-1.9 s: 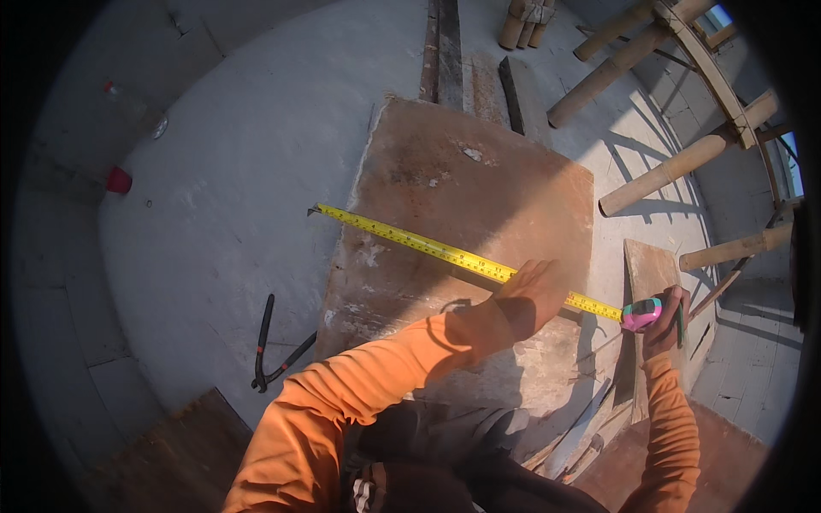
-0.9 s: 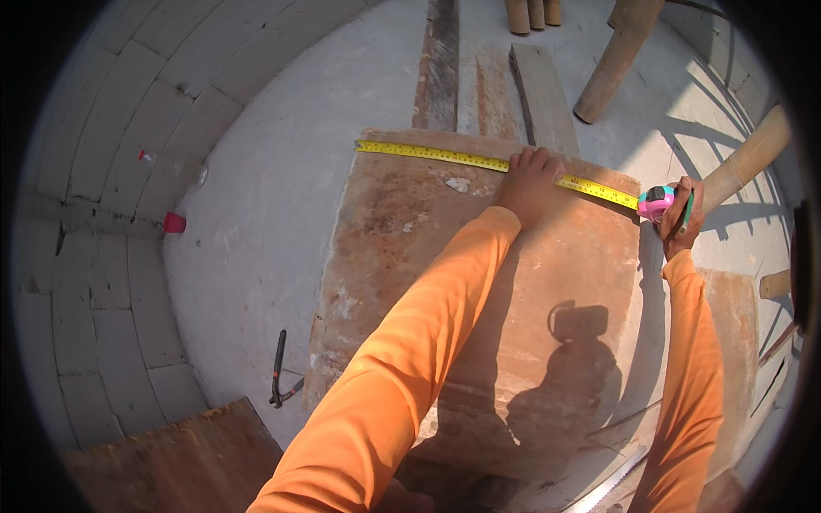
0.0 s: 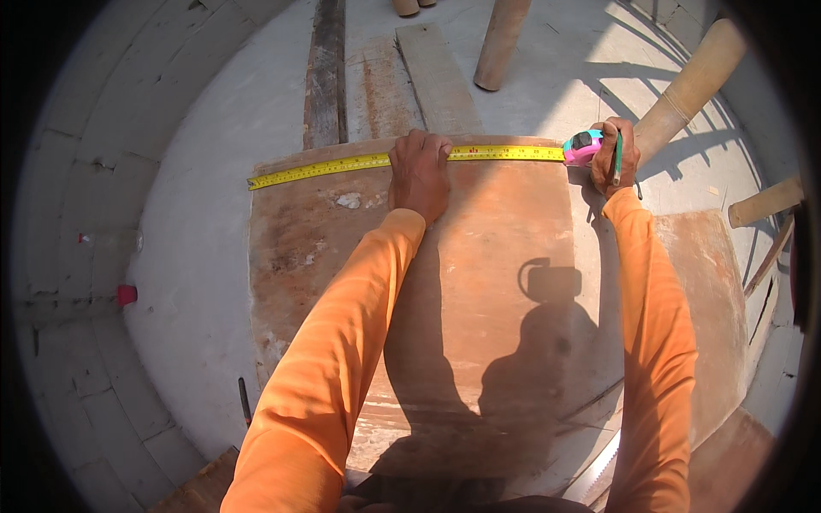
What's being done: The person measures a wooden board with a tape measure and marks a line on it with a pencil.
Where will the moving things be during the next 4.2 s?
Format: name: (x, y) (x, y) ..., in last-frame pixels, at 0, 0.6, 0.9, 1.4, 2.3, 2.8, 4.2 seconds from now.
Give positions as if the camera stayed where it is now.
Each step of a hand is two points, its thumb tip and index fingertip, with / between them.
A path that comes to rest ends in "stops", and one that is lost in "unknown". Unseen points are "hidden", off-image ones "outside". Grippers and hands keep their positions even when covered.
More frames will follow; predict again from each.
green carpenter pencil: (618, 158) (616, 169) (611, 170) (601, 162) (612, 165) (616, 164) (579, 179)
right hand: (604, 121)/(604, 124) (604, 136)/(603, 133) (602, 134)/(602, 132) (594, 129)/(596, 122) (605, 136)/(603, 126) (608, 131)/(606, 121) (544, 136)/(548, 119)

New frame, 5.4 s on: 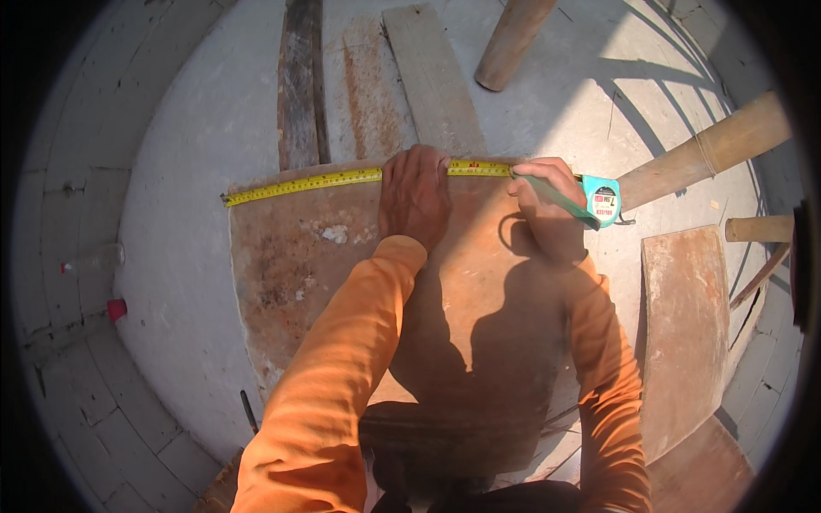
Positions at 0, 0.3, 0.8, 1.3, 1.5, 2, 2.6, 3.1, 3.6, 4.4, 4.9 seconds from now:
teal and pink tape measure: (599, 201) (598, 201) (596, 201) (596, 201) (596, 201) (595, 200) (597, 201) (595, 200) (596, 416) outside (490, 498)
green carpenter pencil: (559, 200) (552, 199) (552, 201) (552, 203) (552, 203) (551, 202) (575, 232) (605, 232) (648, 377) outside hidden
right hand: (520, 181)/(520, 172) (516, 185)/(521, 179) (514, 183)/(521, 179) (516, 185)/(521, 180) (517, 184)/(521, 179) (517, 183)/(521, 181) (544, 194)/(548, 182) (596, 193)/(603, 172) (637, 392)/(615, 363) outside (492, 488)/(505, 483)

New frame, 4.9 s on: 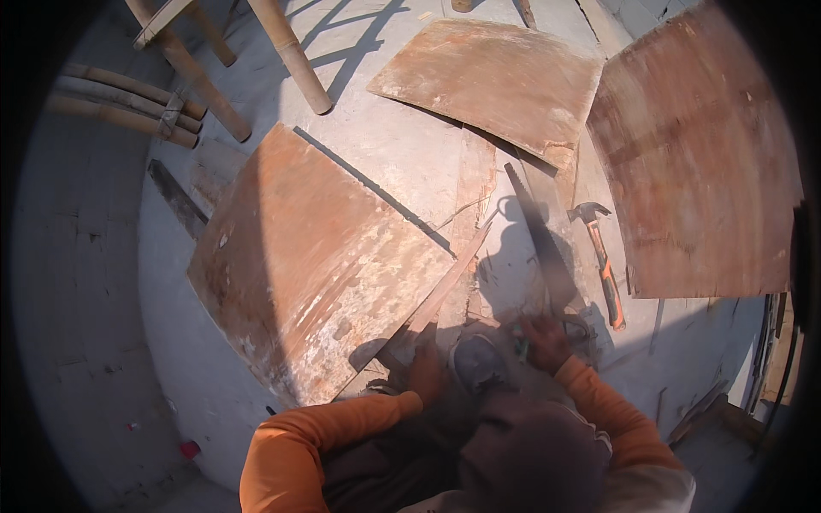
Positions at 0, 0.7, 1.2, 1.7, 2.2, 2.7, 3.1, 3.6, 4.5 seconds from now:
green carpenter pencil: hidden hidden (534, 193) (475, 224) (410, 258) (326, 272) (359, 337) (495, 226) (404, 211)
large brown plywood board: (310, 263) (310, 263) (310, 263) (310, 263) (310, 263) (310, 263) (310, 263) (310, 263) (286, 260)
long ragged plywood strip: (470, 224) (494, 266) (470, 274) (446, 284) (338, 271) (275, 245) (239, 222) (247, 351) (284, 409)
thin pointed wood sliver: (443, 290) (441, 255) (441, 255) (441, 255) (441, 255) (441, 255) (441, 255) (486, 214) (466, 229)
left hand: (451, 373)/(430, 343) (489, 376)/(479, 354) (470, 399)/(464, 377) (434, 432)/(423, 408) (218, 441)/(179, 403) (192, 325)/(214, 294) (118, 349)/(126, 328) (143, 378)/(153, 372) (183, 389)/(197, 382)
right hand: (517, 337)/(521, 320) (550, 247)/(544, 238) (541, 185)/(536, 179) (465, 220)/(462, 222) (368, 246)/(365, 248) (283, 255)/(280, 256) (343, 345)/(330, 318) (481, 237)/(483, 228) (385, 204)/(397, 212)

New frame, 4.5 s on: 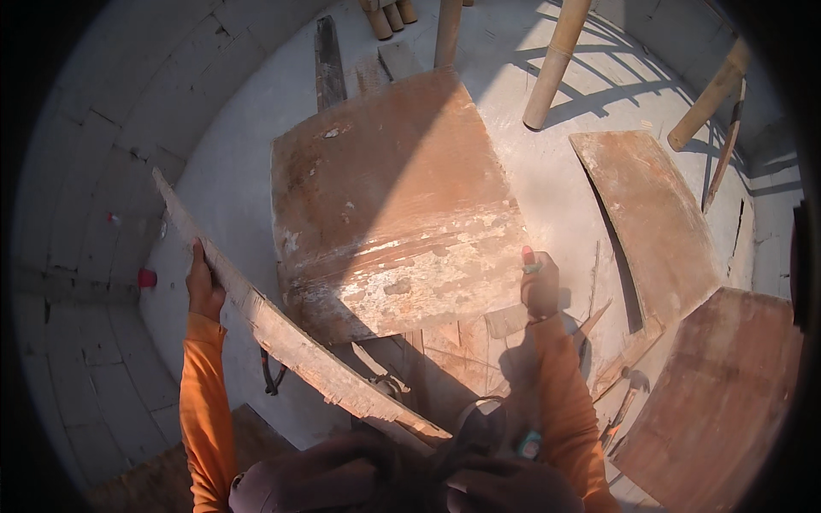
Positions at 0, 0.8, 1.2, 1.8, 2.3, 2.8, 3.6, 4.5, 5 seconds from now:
green carpenter pencil: (531, 268) (492, 403) (498, 393) (505, 384) (507, 376) (498, 379) (500, 375) (506, 372) (501, 378)
large brown plywood board: (395, 212) (415, 213) stops
long ragged plywood strip: (282, 336) (408, 244) (431, 225) (437, 230) (437, 226) (431, 235) (430, 231) (436, 221) (437, 218)
left hand: (196, 239)/(213, 241) (370, 129)/(354, 150) (421, 131)/(377, 136) (430, 139)/(383, 139) (419, 129)/(376, 127) (415, 131)/(381, 132) (412, 129)/(379, 134) (421, 135)/(375, 131) (425, 135)/(383, 130)
right hand: (524, 250)/(523, 261) (470, 386)/(479, 374) (494, 367)/(499, 363) (499, 364)/(503, 357) (493, 360)/(498, 349) (487, 362)/(497, 346) (488, 362)/(498, 343) (490, 361)/(500, 345) (489, 366)/(496, 352)

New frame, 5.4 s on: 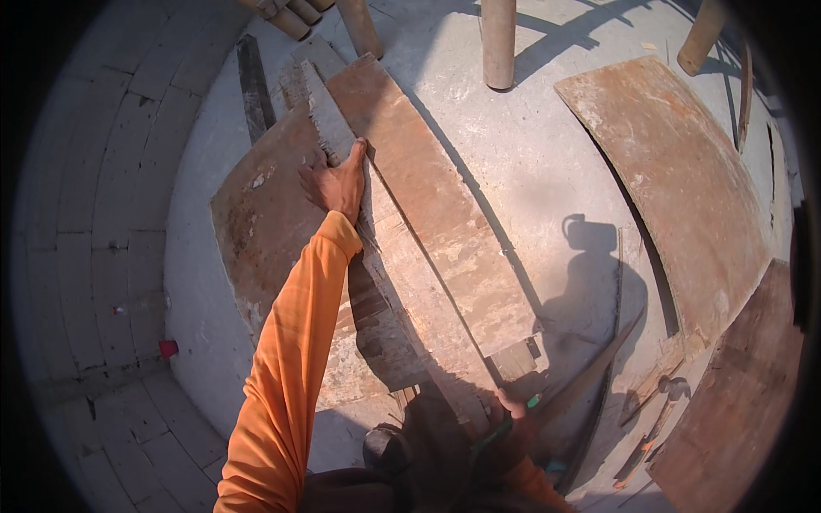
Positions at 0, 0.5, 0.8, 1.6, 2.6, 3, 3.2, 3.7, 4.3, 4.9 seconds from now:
green carpenter pencil: (507, 423) (506, 423) (507, 422) (504, 425) (508, 428) (507, 428) (508, 427) (508, 426) (516, 423) (469, 172)
long ragged plywood strip: (396, 253) (397, 253) (398, 253) (399, 268) (406, 274) (405, 273) (408, 272) (407, 274) (406, 272) (393, 251)
left hand: (363, 144)/(320, 151) (363, 145)/(315, 157) (360, 147)/(321, 152) (352, 134)/(341, 132) (350, 137)/(339, 136) (350, 137)/(338, 134) (352, 135)/(341, 135) (349, 134)/(338, 135) (352, 141)/(339, 139) (363, 141)/(338, 143)
right hand: (497, 404)/(503, 393) (495, 406)/(502, 394) (491, 408)/(499, 401) (495, 407)/(499, 394) (499, 406)/(501, 396) (499, 403)/(502, 393) (499, 404)/(503, 394) (500, 403)/(503, 392) (496, 414)/(507, 395) (446, 133)/(448, 127)

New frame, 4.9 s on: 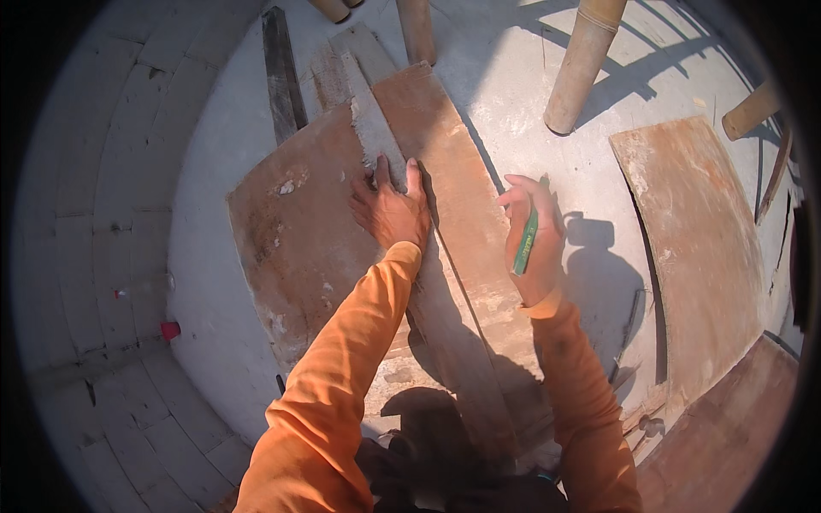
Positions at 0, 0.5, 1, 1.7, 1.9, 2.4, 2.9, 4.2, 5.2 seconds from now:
green carpenter pencil: (527, 237) (434, 78) (409, 82) (394, 83) (414, 82) (397, 82) (406, 86) (399, 67) (457, 176)
long ragged plywood strip: (430, 282) (429, 268) (430, 268) (429, 270) (431, 265) (432, 262) (435, 261) (436, 270) (443, 296)
right hand: (514, 195)/(512, 180) (401, 63)/(396, 78) (382, 88)/(386, 82) (374, 78)/(378, 68) (387, 82)/(388, 77) (381, 91)/(387, 88) (382, 94)/(392, 90) (376, 87)/(391, 83) (429, 184)/(436, 183)

